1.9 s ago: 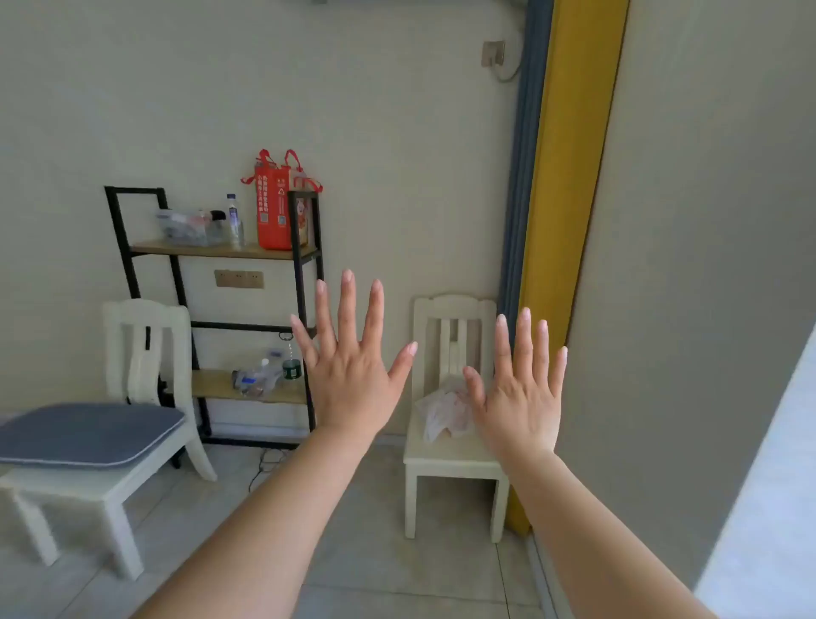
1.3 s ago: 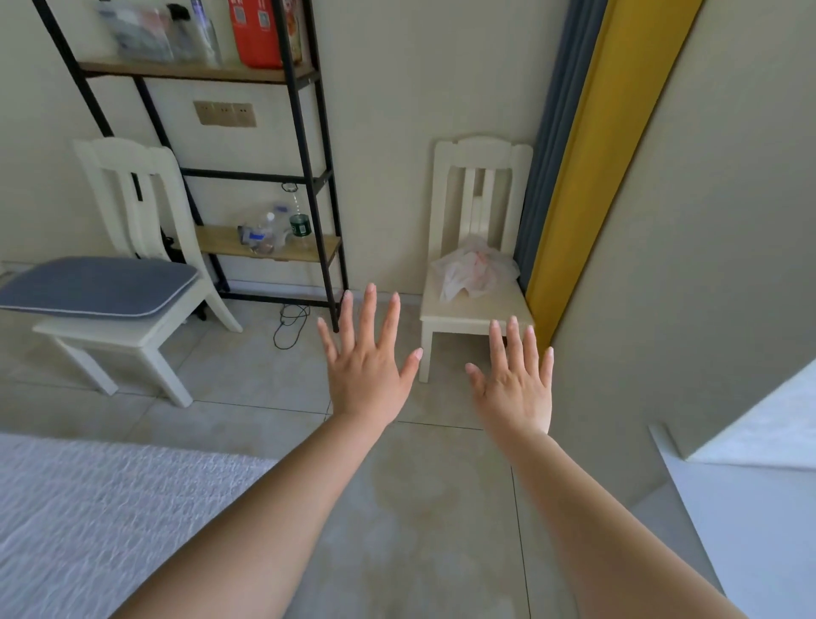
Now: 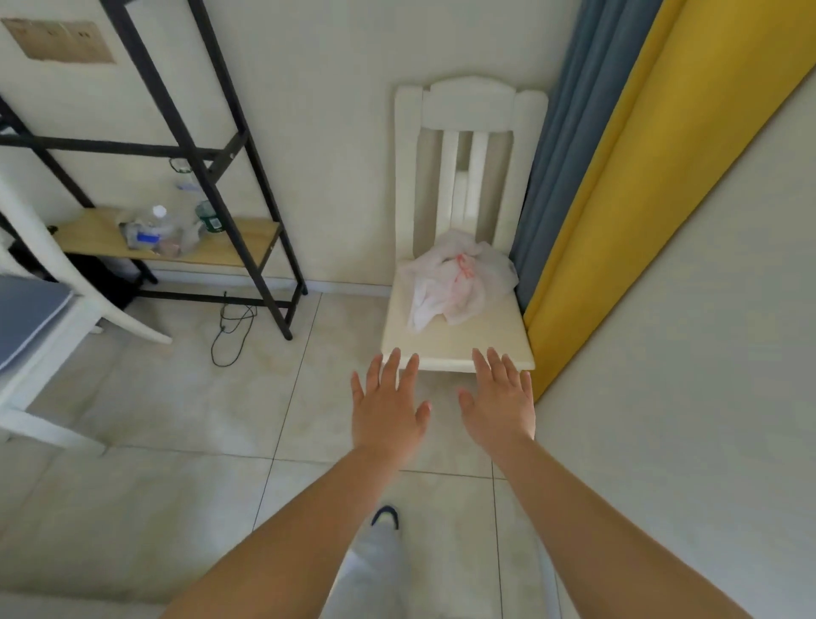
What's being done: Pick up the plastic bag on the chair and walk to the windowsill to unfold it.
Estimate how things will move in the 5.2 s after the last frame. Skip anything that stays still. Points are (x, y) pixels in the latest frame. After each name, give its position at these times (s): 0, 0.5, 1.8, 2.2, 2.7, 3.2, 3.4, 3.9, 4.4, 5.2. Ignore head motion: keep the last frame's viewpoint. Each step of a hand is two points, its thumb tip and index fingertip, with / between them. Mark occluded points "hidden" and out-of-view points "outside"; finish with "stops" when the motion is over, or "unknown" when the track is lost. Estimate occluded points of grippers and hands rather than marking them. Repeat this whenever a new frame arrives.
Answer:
white plastic bag with red print: (456, 279) (456, 279) (461, 282) (451, 267) (438, 252) (457, 241) (459, 249) (448, 324) (441, 410) outside
left hand: (428, 396)/(411, 349) (437, 281)/(431, 254) (433, 264)/(432, 263) (436, 224)/(441, 227) (430, 187)/(442, 187) (453, 191)/(448, 161) (475, 214)/(469, 173) (456, 255)/(467, 259) (431, 311)/(440, 309) (438, 584)/(437, 591)
right hand: (463, 384)/(479, 344) (471, 289)/(491, 268) (466, 260)/(472, 262) (468, 240)/(471, 244) (475, 190)/(471, 189) (477, 160)/(472, 177) (473, 181)/(469, 191) (477, 294)/(473, 282) (487, 414)/(478, 420) outside

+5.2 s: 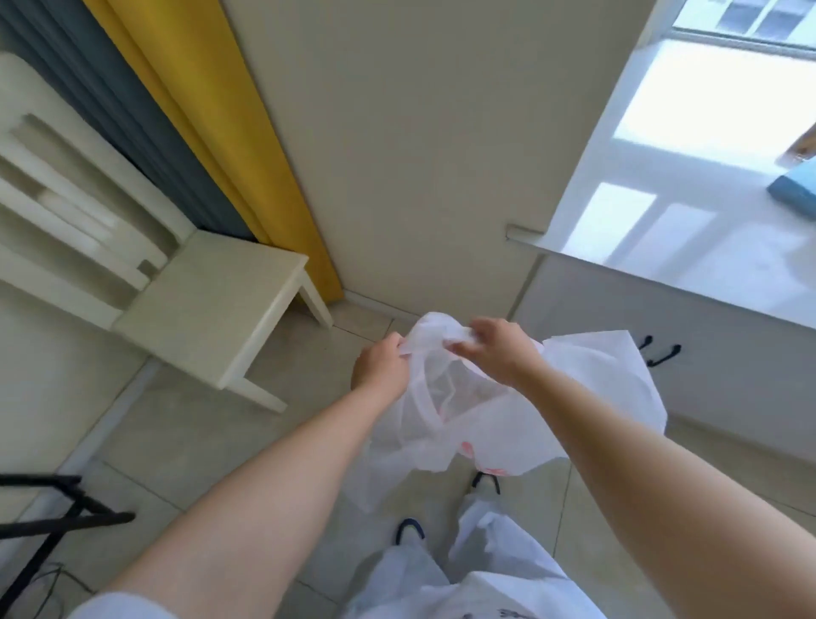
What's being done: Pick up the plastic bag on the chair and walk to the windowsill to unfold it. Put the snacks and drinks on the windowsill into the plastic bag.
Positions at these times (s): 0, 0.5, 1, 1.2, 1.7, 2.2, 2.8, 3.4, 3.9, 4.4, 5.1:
white plastic bag with red print: (485, 408) (556, 457) (685, 416) (752, 364) (805, 281) (792, 251) (734, 262) (709, 280) (697, 294) (689, 298) (689, 298)
left hand: (403, 348)/(407, 353) (582, 342)/(582, 348) outside outside outside outside outside/(802, 82) (735, 152)/(771, 111) outside/(812, 152) outside outside
right hand: (458, 342)/(486, 351) (724, 475)/(758, 464) outside outside outside outside outside outside outside outside outside

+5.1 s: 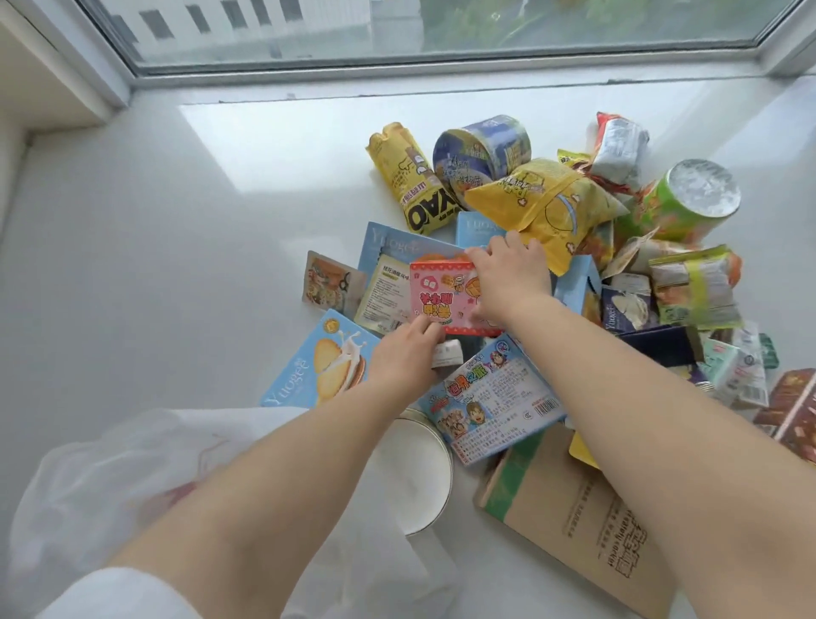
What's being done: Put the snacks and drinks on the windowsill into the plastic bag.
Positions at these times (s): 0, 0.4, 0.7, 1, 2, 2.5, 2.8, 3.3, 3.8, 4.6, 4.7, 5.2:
pink and red rabbit snack box: (462, 296) (486, 299) (495, 277) (472, 293) (250, 520) (306, 517) (242, 562) (295, 550) stops
small white and purple drink carton: (445, 354) (393, 341) (389, 311) (396, 319) (166, 515) (189, 580) (188, 604) (187, 593) stops
flat beige snack sachet: (386, 294) (394, 300) (382, 293) (382, 288) (110, 484) (177, 560) (187, 582) (180, 566) (173, 549) stops
small white and orange snack packet: (331, 283) (331, 283) (331, 283) (331, 283) (331, 283) (331, 283) (331, 283) (331, 283) (286, 287) (278, 313) (262, 319) (312, 399)
light blue Yuogee biscuit box: (325, 366) (325, 366) (325, 366) (325, 366) (325, 366) (325, 366) (325, 366) (325, 366) (325, 366) (325, 366) (325, 366) (321, 390)
light blue Yuogee biscuit box: (405, 255) (405, 255) (405, 255) (405, 255) (405, 255) (405, 255) (405, 255) (405, 255) (405, 255) (396, 290) (397, 293) (366, 333)
left hand: (450, 363)/(441, 330) (394, 343)/(380, 333) (395, 304)/(379, 313) (408, 299)/(386, 300) (149, 524)/(144, 495) (169, 605)/(171, 564) (179, 616)/(187, 563) (197, 529)/(215, 492) (266, 317)/(283, 292) (288, 314)/(265, 323) (270, 311)/(260, 326) (304, 394)/(305, 397)
right hand: (465, 306)/(471, 249) (478, 314)/(514, 276) (482, 274)/(521, 275) (461, 293)/(494, 292) (230, 522)/(276, 492) (284, 539)/(340, 502) (214, 568)/(287, 507) (266, 507)/(287, 482) (371, 334)/(383, 321) (391, 297)/(437, 280) (396, 296)/(436, 285) (353, 349)/(384, 331)

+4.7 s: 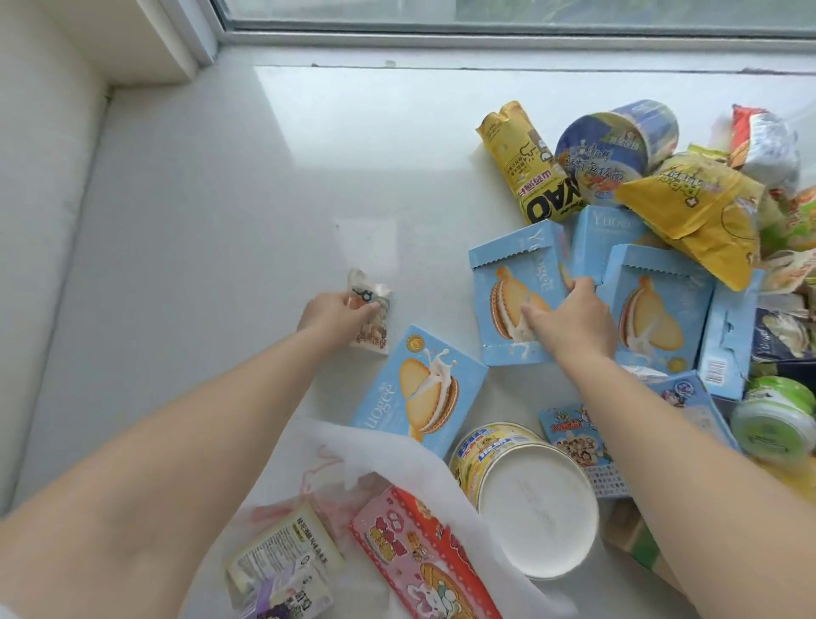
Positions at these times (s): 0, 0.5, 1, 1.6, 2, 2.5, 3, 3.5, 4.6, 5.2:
small white and orange snack packet: (370, 310) (431, 401) (429, 352) outside (274, 589) (268, 605) outside outside stops
light blue Yuogee biscuit box: (422, 393) (440, 395) (402, 378) outside (273, 596) (253, 586) (252, 548) stops
light blue Yuogee biscuit box: (523, 294) (497, 338) (485, 295) outside outside (315, 584) outside stops
yellow paper snack cup: (527, 500) (527, 500) (527, 500) (527, 500) (527, 500) (527, 500) (527, 500) (549, 510) (535, 574) outside
flat blue cartoon candy box: (625, 437) (625, 437) (625, 437) (625, 437) (625, 437) (625, 437) (625, 437) (639, 435) (751, 446) (461, 568)
left hand: (379, 302)/(364, 317) (425, 398)/(418, 399) (428, 336)/(418, 355) outside (279, 543)/(285, 538) (213, 528)/(225, 494) (325, 533)/(340, 499) (610, 570)/(586, 460) outside/(504, 523) outside/(162, 604)
right hand: (528, 298)/(569, 289) (487, 354)/(516, 336) (476, 327)/(503, 290) outside outside outside/(292, 552) outside/(420, 599) (688, 506)/(710, 482) outside (500, 617)/(498, 584)

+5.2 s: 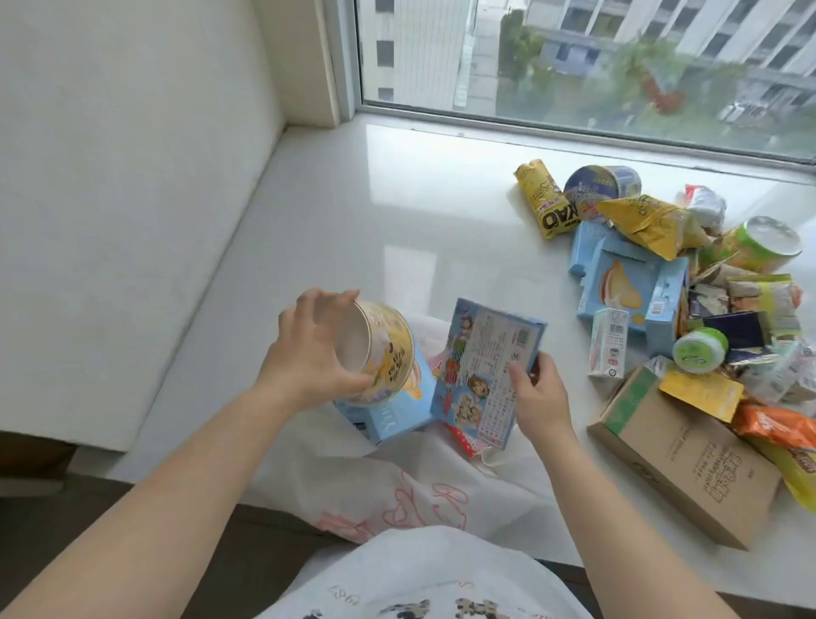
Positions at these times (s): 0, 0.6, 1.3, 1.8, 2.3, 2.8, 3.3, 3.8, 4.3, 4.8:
white plastic bag with red print: (402, 453) (402, 453) (402, 453) (402, 453) (382, 426) (372, 419) (397, 419) (391, 429) (470, 383) (469, 393)
yellow paper snack cup: (371, 351) (379, 356) (448, 404) (425, 437) (411, 408) stops
flat blue cartoon candy box: (487, 373) (487, 389) (525, 484) (544, 446) (483, 362) (362, 407) (350, 390) (350, 390) hidden hidden
left hand: (370, 381)/(357, 291) (388, 373)/(371, 294) (451, 440)/(455, 349) (425, 476)/(445, 398) (338, 464)/(352, 413) (273, 396)/(281, 394) (331, 354)/(325, 307) (319, 342)/(316, 350) (402, 250)/(410, 273) (369, 283)/(354, 296)
right hand: (512, 359)/(512, 351) (504, 396)/(512, 383) (535, 459)/(534, 443) (565, 424)/(577, 408) (519, 346)/(521, 344) (371, 374)/(382, 364) (517, 382)/(544, 365) (517, 374)/(518, 386) (746, 267)/(728, 270) (642, 280)/(649, 291)

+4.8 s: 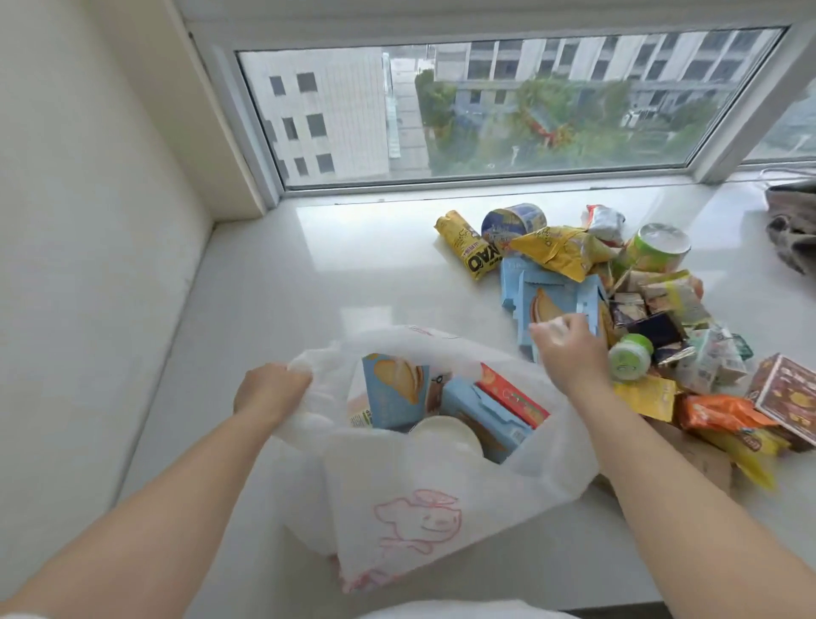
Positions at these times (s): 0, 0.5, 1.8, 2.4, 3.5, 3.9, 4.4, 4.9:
white plastic bag with red print: (427, 453) (435, 445) (417, 453) (417, 453) (417, 453) (417, 466) (412, 462) (394, 448)
light blue Yuogee biscuit box: (546, 306) (546, 306) (579, 269) (442, 338) (426, 407) (411, 403) stops
light blue Yuogee biscuit box: (590, 304) (590, 304) (618, 289) (503, 321) (502, 394) (489, 354) (402, 370) (373, 433)
left hand: (300, 373)/(290, 388) (495, 318)/(489, 291) (589, 286)/(564, 282) (458, 336)/(425, 322) (411, 397)/(383, 378) (370, 413)/(374, 406) (296, 465)/(310, 458) (266, 460)/(291, 459)
right hand: (541, 319)/(555, 324) (563, 333)/(579, 331) (600, 304)/(620, 290) (491, 333)/(503, 309) (520, 376)/(544, 355) (514, 342)/(536, 338) (416, 358)/(437, 333) (339, 444)/(357, 461)

